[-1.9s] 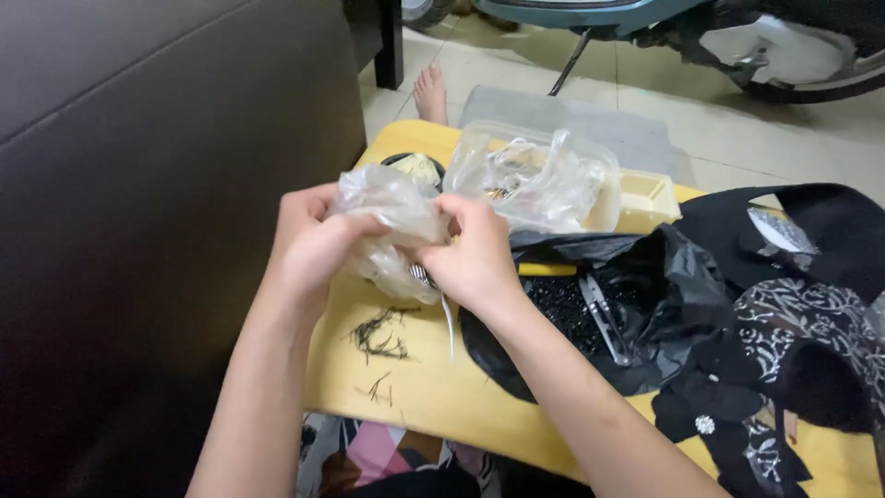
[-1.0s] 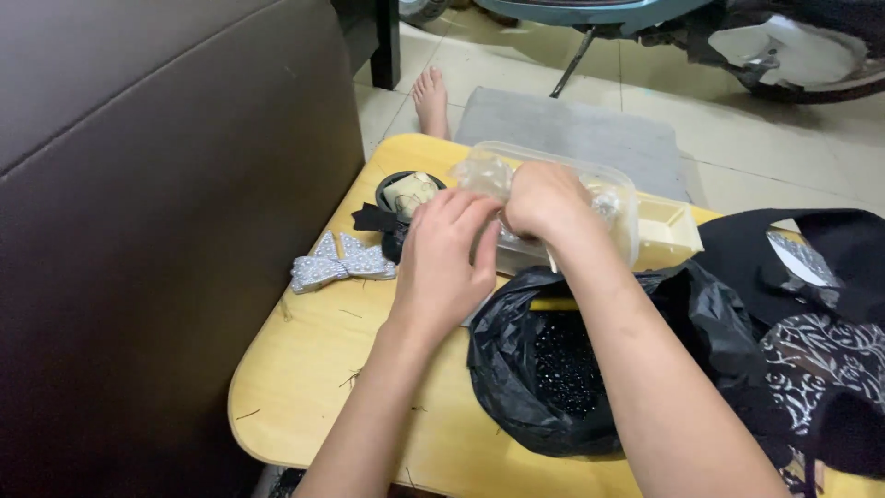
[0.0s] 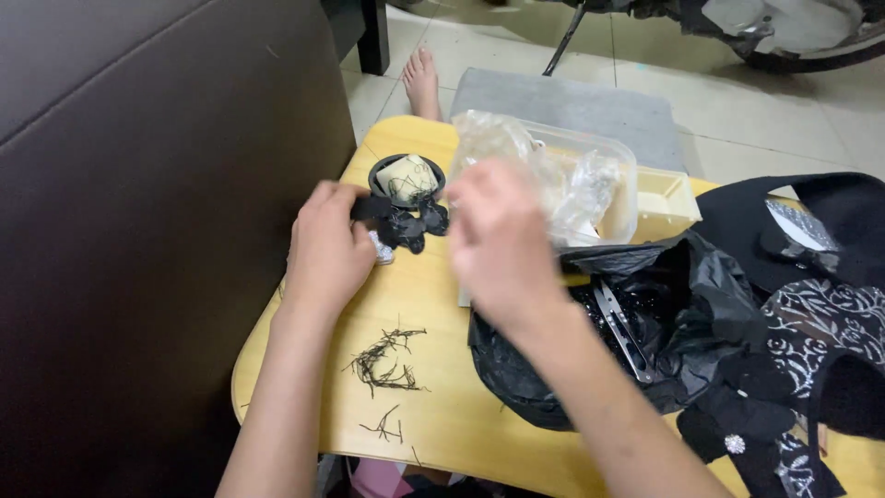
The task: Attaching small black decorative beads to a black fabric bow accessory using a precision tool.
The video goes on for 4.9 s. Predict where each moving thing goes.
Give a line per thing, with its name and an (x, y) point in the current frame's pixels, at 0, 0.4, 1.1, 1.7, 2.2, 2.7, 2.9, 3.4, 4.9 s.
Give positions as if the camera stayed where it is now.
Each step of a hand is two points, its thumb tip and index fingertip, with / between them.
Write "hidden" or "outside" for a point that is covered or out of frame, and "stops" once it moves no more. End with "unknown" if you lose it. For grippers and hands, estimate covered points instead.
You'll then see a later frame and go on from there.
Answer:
black petal bow with rhinestone center: (413, 225) (396, 241) (505, 355) (498, 455) (495, 489) (553, 444) (570, 440) outside outside
black ribbon bow: (369, 209) (366, 220) (409, 263) (424, 308) stops
left hand: (354, 231)/(367, 201) (382, 215)/(384, 213) (388, 244)/(381, 242) (462, 340)/(458, 326) (417, 353)/(434, 353) (362, 338)/(380, 349) (365, 345)/(366, 351) (476, 365)/(480, 358) (438, 364)/(432, 371)
right hand: (469, 217)/(445, 201) (420, 238)/(417, 241) (527, 266)/(511, 273) (558, 312)/(547, 321) (519, 355)/(513, 349) (570, 338)/(560, 347) (586, 335)/(576, 346) (545, 356)/(538, 351) (494, 368)/(499, 358)

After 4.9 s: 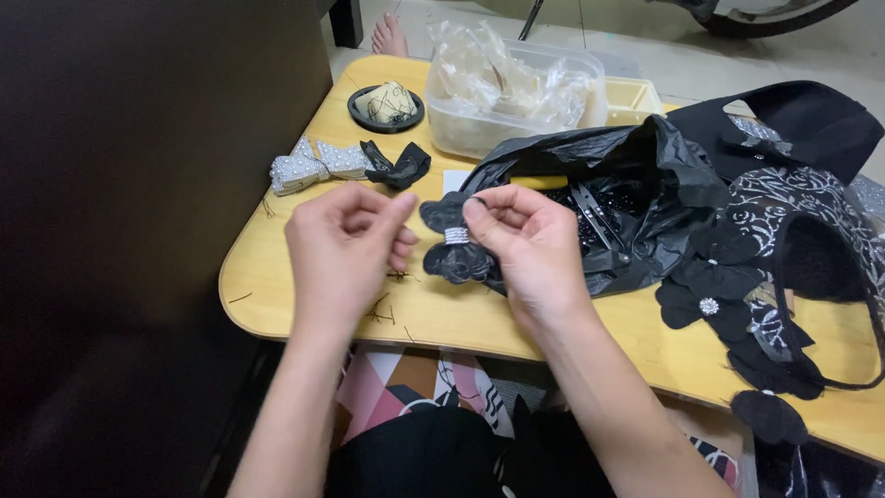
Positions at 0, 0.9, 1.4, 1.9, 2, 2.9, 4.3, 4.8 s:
black petal bow with rhinestone center: (456, 237) (474, 232) (501, 233) (564, 197) (553, 184) (458, 223) (413, 217) (400, 222)
left hand: (408, 198)/(403, 213) (417, 187)/(439, 191) (446, 230)/(445, 227) (321, 207)/(307, 220) (316, 216)/(317, 221) (460, 236)/(458, 208) (426, 249)/(374, 174) (414, 222)/(420, 241)
right hand: (465, 203)/(471, 200) (493, 196)/(498, 193) (512, 198)/(520, 193) (590, 171)/(600, 168) (583, 165)/(598, 159) (493, 205)/(488, 204) (462, 226)/(451, 223) (447, 217)/(439, 217)

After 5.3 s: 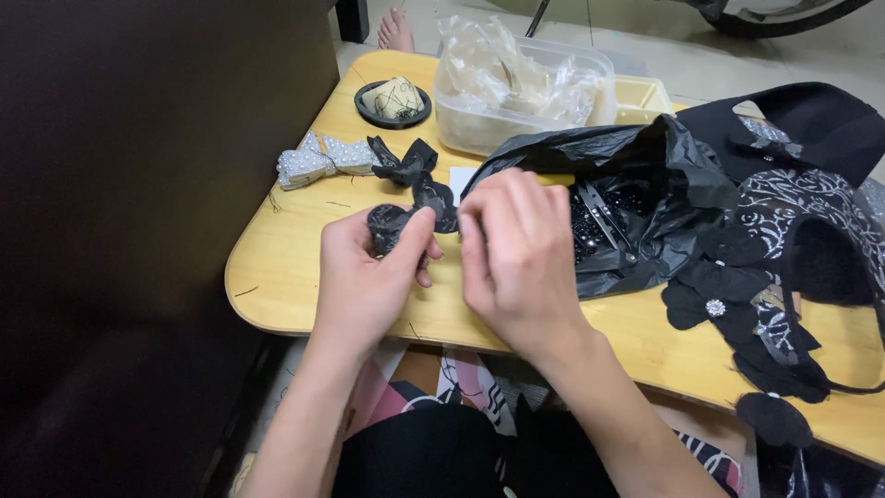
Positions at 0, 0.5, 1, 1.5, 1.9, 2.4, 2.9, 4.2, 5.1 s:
left hand: (425, 217)/(431, 245) (421, 220)/(425, 251) (406, 217)/(413, 241) (412, 220)/(420, 246) (417, 224)/(425, 248) (429, 224)/(439, 240) (428, 225)/(441, 240) (435, 219)/(448, 236) (431, 228)/(443, 221)
right hand: (464, 208)/(459, 220) (439, 221)/(439, 236) (487, 199)/(489, 205) (440, 223)/(433, 229) (457, 216)/(457, 229) (457, 222)/(452, 235) (462, 226)/(456, 240) (456, 218)/(455, 224) (439, 209)/(430, 210)

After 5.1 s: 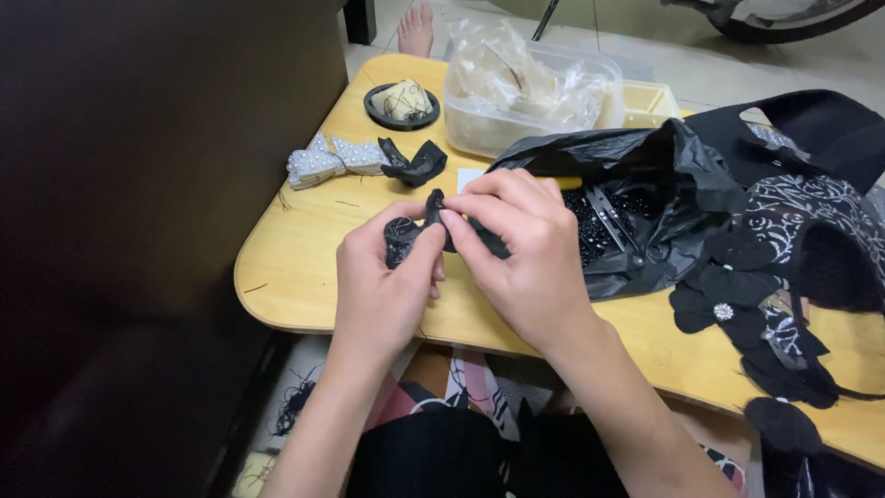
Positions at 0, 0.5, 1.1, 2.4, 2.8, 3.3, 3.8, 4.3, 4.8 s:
black petal bow with rhinestone center: (419, 230) (431, 241) (419, 242) (446, 260) (463, 269) (446, 258) (444, 259) (436, 252) (438, 254)
left hand: (440, 228)/(452, 222) (438, 235)/(458, 255) (425, 233)/(439, 234) (447, 217)/(446, 217) (465, 230)/(461, 232) (436, 228)/(437, 228) (432, 235)/(438, 230) (416, 228)/(422, 222) (423, 232)/(428, 222)
right hand: (449, 209)/(440, 211) (460, 215)/(463, 227) (474, 219)/(463, 213) (468, 213)/(464, 229) (482, 210)/(479, 236) (557, 177)/(543, 193) (461, 234)/(461, 222) (522, 202)/(525, 195) (453, 237)/(455, 231)

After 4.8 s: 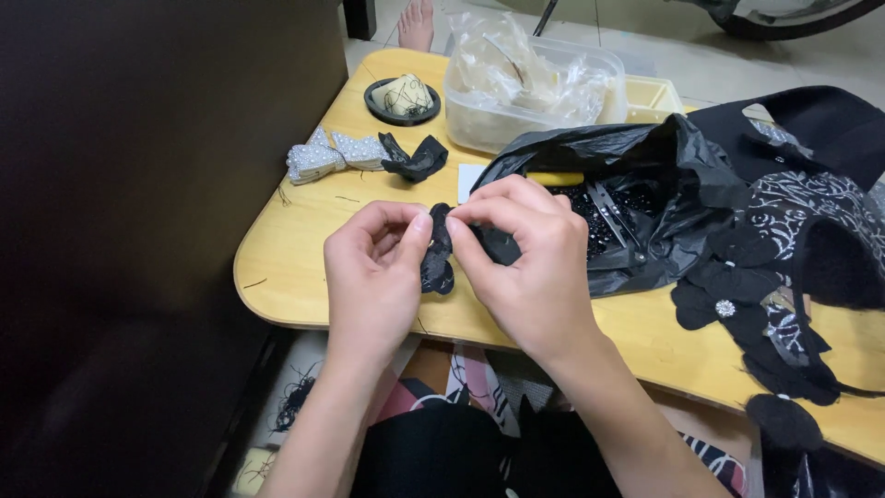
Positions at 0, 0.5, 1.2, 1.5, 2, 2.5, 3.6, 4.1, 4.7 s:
black petal bow with rhinestone center: (438, 250) (441, 245) (437, 238) (439, 242) (419, 243) (424, 242) (420, 239) (437, 235) (438, 232)
left hand: (423, 228)/(429, 218) (420, 228)/(428, 220) (417, 218)/(425, 213) (420, 221)/(428, 217) (403, 218)/(403, 215) (409, 217)/(412, 216) (438, 242)/(408, 211) (455, 238)/(430, 218) (444, 222)/(445, 213)
right hand: (454, 233)/(455, 227) (487, 222)/(491, 220) (463, 236)/(464, 230) (468, 229)/(477, 228) (552, 188)/(555, 180) (459, 236)/(456, 224) (457, 238)/(461, 233) (474, 232)/(483, 230) (487, 227)/(486, 223)

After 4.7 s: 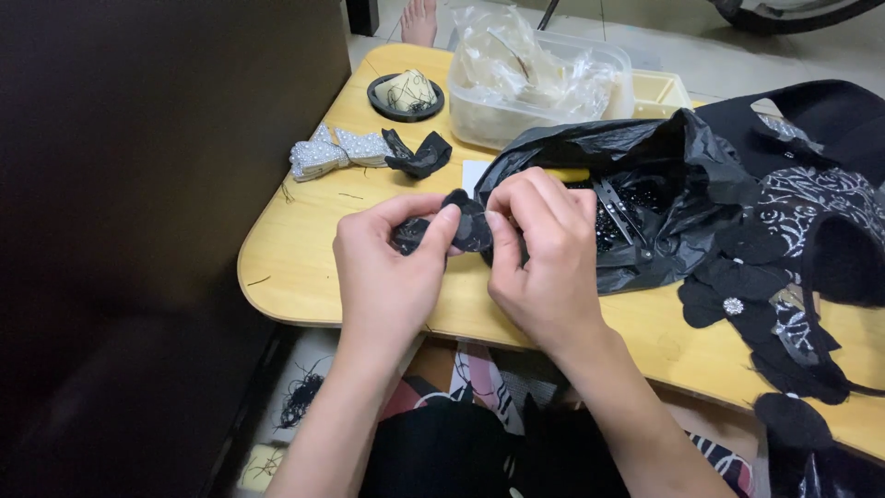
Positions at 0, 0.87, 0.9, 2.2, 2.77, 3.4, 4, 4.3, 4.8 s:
black petal bow with rhinestone center: (444, 228) (432, 230) (432, 230) (424, 226) (453, 228) (416, 221) (449, 231) (429, 234) (419, 235)
metal thread snips: (621, 217) (621, 217) (621, 217) (621, 217) (621, 217) (621, 217) (621, 217) (621, 217) (610, 200)
left hand: (450, 219)/(451, 209) (427, 221)/(437, 213) (425, 221)/(435, 213) (429, 205)/(422, 212) (445, 210)/(436, 211) (422, 201)/(414, 206) (460, 218)/(437, 206) (433, 222)/(411, 201) (415, 213)/(407, 209)
right hand: (493, 223)/(493, 220) (501, 204)/(498, 225) (504, 203)/(501, 222) (462, 221)/(456, 232) (506, 213)/(500, 220) (457, 218)/(445, 221) (486, 212)/(481, 221) (508, 206)/(503, 210) (620, 201)/(622, 203)

